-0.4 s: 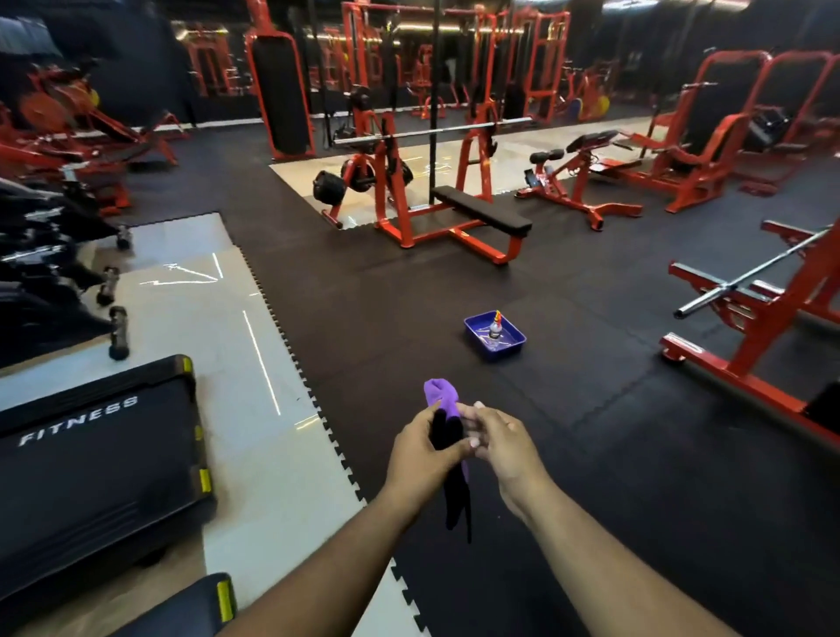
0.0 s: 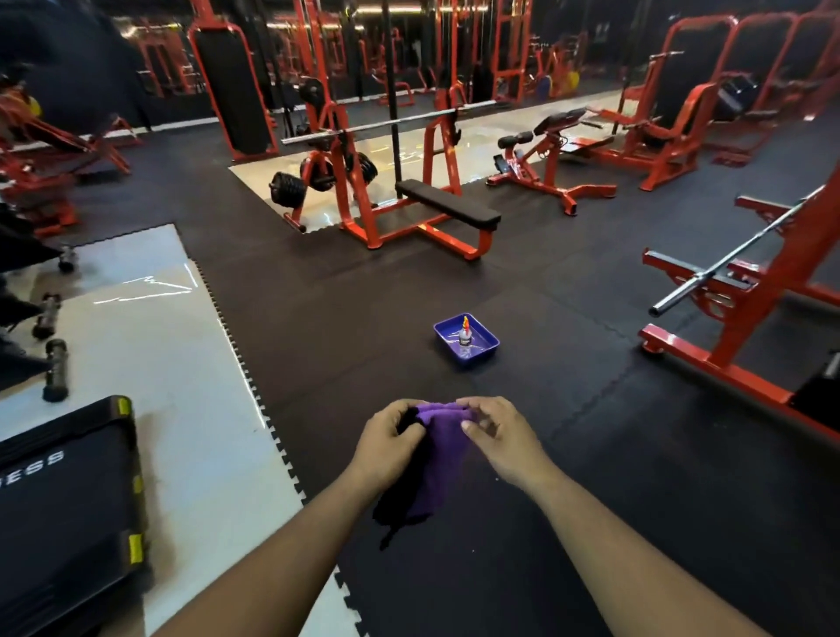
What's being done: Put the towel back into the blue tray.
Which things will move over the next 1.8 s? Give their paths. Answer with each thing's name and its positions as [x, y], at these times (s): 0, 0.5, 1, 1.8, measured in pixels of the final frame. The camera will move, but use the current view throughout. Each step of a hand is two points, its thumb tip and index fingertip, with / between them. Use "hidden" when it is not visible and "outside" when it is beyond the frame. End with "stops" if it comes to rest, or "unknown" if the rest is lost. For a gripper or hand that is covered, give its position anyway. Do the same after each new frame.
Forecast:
purple and black towel: [430, 460] [440, 357] [454, 300] [482, 261]
left hand: [415, 432]/[435, 411] [416, 341]/[427, 336] [432, 291]/[439, 290] [463, 255]/[467, 257]
right hand: [465, 425]/[456, 406] [477, 346]/[480, 345] [478, 290]/[475, 282] [501, 253]/[494, 253]

